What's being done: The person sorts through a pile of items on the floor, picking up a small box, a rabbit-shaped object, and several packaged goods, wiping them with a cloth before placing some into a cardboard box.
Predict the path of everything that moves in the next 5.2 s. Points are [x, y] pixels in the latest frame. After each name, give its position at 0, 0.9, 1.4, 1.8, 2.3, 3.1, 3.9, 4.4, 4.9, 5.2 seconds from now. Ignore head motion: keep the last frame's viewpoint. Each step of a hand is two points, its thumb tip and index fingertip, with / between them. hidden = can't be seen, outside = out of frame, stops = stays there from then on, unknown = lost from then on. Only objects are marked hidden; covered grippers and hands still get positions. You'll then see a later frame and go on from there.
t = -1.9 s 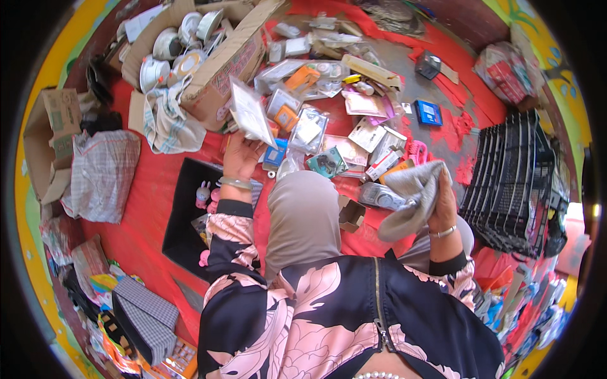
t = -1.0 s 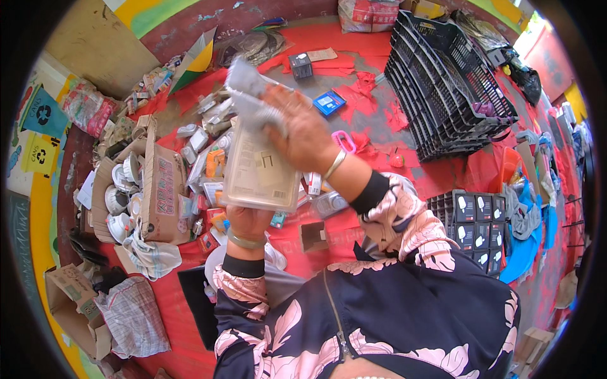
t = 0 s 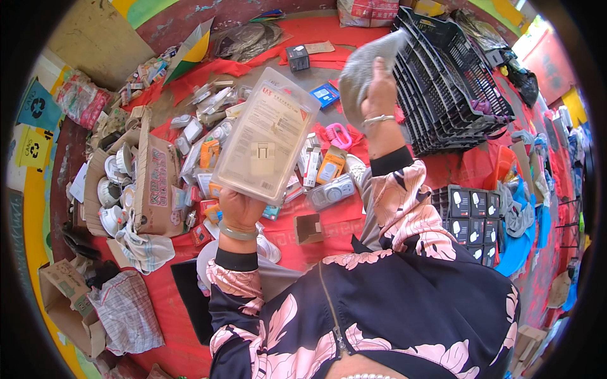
grey cloth: [362, 71] [276, 163] [298, 167] [268, 104] [250, 123] [301, 133] [300, 140] [300, 141] [304, 99] [232, 137]
clear blister pack with cream device: [266, 135] [246, 120] [246, 147] [234, 145] [244, 145] [217, 195] [200, 189] [208, 173] [232, 151] [263, 154]
left hand: [239, 167]/[252, 146] [257, 151]/[226, 138] [221, 153]/[235, 136] [210, 160]/[228, 136] [258, 165]/[267, 148] [187, 195]/[205, 184] [183, 188]/[201, 188] [188, 176]/[202, 172] [203, 161]/[215, 143] [241, 154]/[254, 139]
right hand: [379, 56]/[367, 57] [276, 132]/[264, 129] [285, 127]/[276, 132] [284, 138]/[270, 124] [277, 130]/[273, 113] [306, 104]/[293, 111] [303, 110]/[291, 118] [303, 111]/[291, 118] [312, 84]/[299, 81] [254, 145]/[246, 124]

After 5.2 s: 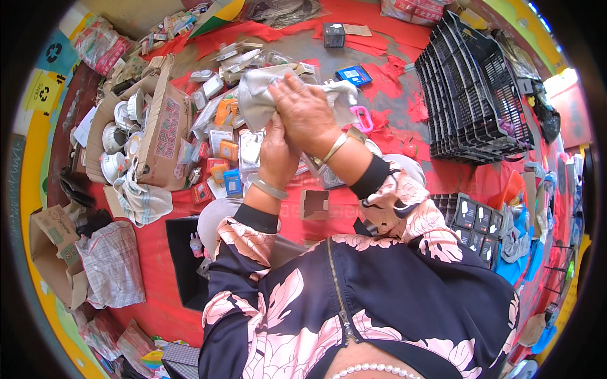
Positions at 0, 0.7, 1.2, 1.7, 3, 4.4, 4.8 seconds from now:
grey cloth: [261, 95] [282, 120] [296, 142] [343, 174] [334, 177] [339, 172] [327, 168]
clear blister pack with cream device: [289, 118] [224, 111] [257, 103] [152, 239] [200, 267] stops
small blue box: [232, 182] [232, 182] [232, 182] [232, 182] [240, 182] [278, 127] [296, 121]
left hand: [267, 114]/[282, 101] [194, 125]/[208, 106] [229, 111]/[241, 100] [151, 245]/[148, 237] [241, 188]/[227, 185] [269, 127]/[274, 118] [264, 112]/[284, 105]
right hand: [284, 107]/[278, 84] [303, 136]/[291, 125] [300, 116]/[293, 108] [336, 142]/[329, 136] [337, 165]/[333, 161] [303, 154]/[297, 90] [305, 141]/[302, 97]

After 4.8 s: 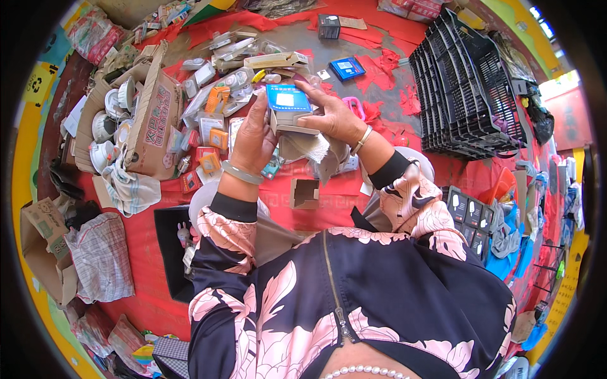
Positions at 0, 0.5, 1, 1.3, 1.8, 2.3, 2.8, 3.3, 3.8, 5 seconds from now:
grey cloth: [321, 153] [317, 159] [317, 165] [310, 164] [332, 169] [319, 162] [315, 159] [324, 158] [303, 160] [320, 164]
small blue box: [289, 106] [278, 111] [273, 117] [275, 122] [271, 125] [275, 129] [272, 133] [282, 135] [280, 127] [223, 124]
left hand: [258, 95]/[278, 89] [265, 101]/[280, 89] [245, 100]/[271, 96] [246, 104]/[267, 103] [238, 107]/[254, 106] [255, 108]/[278, 113] [246, 113]/[260, 116] [258, 116]/[267, 121] [247, 102]/[256, 107] [175, 114]/[201, 96]
right hand: [298, 125]/[297, 82] [296, 142]/[294, 84] [291, 144]/[288, 98] [296, 139]/[291, 112] [287, 144]/[294, 120] [307, 127]/[294, 118] [294, 148]/[293, 132] [306, 137]/[308, 129] [308, 138]/[304, 123] [321, 121]/[304, 115]

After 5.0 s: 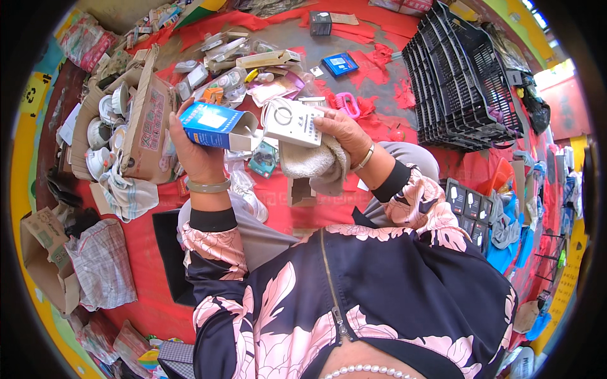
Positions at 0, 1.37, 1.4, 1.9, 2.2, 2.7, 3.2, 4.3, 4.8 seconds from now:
grey cloth: [315, 161] [321, 138] [320, 138] [326, 150] [306, 116] [327, 169] [327, 153] [325, 156] [308, 111]
small blue box: [216, 126] [230, 122] [230, 122] [236, 124] [247, 124] [268, 133] [273, 129] [273, 116] [266, 111]
left hand: [168, 118]/[194, 98] [184, 112]/[213, 93] [184, 113]/[213, 92] [196, 111]/[218, 93] [204, 110]/[223, 96] [229, 111]/[259, 109] [246, 114]/[264, 113] [267, 118]/[275, 108] [252, 116]/[266, 100]
right hand: [314, 119]/[297, 113] [313, 138]/[312, 113] [312, 138]/[310, 114] [314, 130]/[312, 111] [313, 135]/[302, 127] [304, 153]/[293, 125] [305, 131]/[305, 107] [300, 123]/[296, 117] [294, 146]/[294, 130]

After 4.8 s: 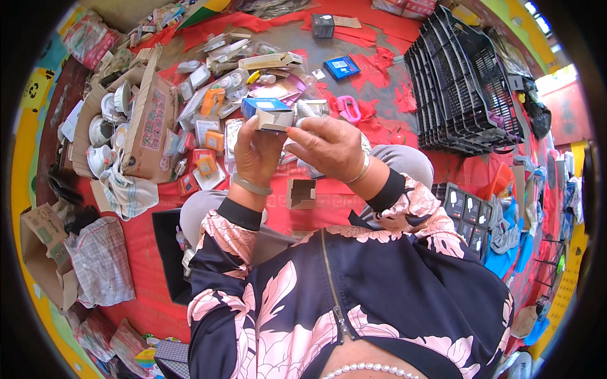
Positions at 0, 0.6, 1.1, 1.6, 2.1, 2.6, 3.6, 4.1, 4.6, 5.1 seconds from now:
grey cloth: [308, 114] [302, 116] [307, 161] [310, 165] [321, 163] [320, 163] [307, 165] stops
small blue box: [267, 113] [269, 120] [267, 118] [271, 115] [276, 113] [282, 117] [264, 112] [266, 110] [262, 111] [242, 101]
left hand: [253, 117]/[267, 101] [241, 110]/[270, 98] [235, 109]/[263, 97] [247, 103]/[272, 91] [266, 117]/[266, 93] [270, 116]/[279, 101] [248, 111]/[259, 95] [251, 111]/[257, 93] [246, 106]/[257, 92] [220, 100]/[235, 84]
right hand: [294, 148]/[294, 132] [295, 136]/[286, 127] [301, 137]/[289, 131] [301, 139]/[291, 133] [307, 133]/[303, 123] [304, 131]/[300, 120] [296, 136]/[284, 123] [300, 130]/[292, 116] [296, 139]/[290, 128] [295, 119]/[285, 123]

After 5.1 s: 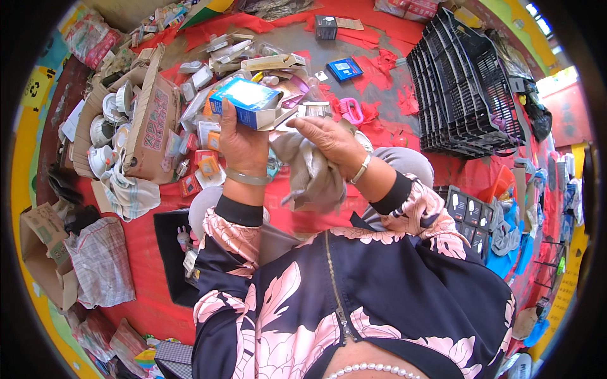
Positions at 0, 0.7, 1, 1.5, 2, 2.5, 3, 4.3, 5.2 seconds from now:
grey cloth: [311, 171] [336, 160] [338, 160] [344, 162] [334, 157] [337, 161] stops
small blue box: [247, 102] [287, 118] [297, 120] [300, 120] [298, 129] [297, 132] [298, 134] [302, 130] [303, 127]
left hand: [224, 102]/[240, 85] [295, 121]/[264, 88] [298, 143]/[287, 95] [302, 141]/[289, 99] [305, 127]/[291, 106] [302, 131]/[293, 114] [303, 129]/[297, 114] [307, 129]/[289, 106] [305, 133]/[293, 106]
right hand: [300, 121]/[289, 125] [314, 114]/[302, 109] [322, 113]/[308, 107] [324, 112]/[311, 105] [314, 121]/[303, 111] [310, 124]/[302, 117] [309, 129]/[303, 119] [316, 134]/[306, 110] [318, 125]/[309, 106]

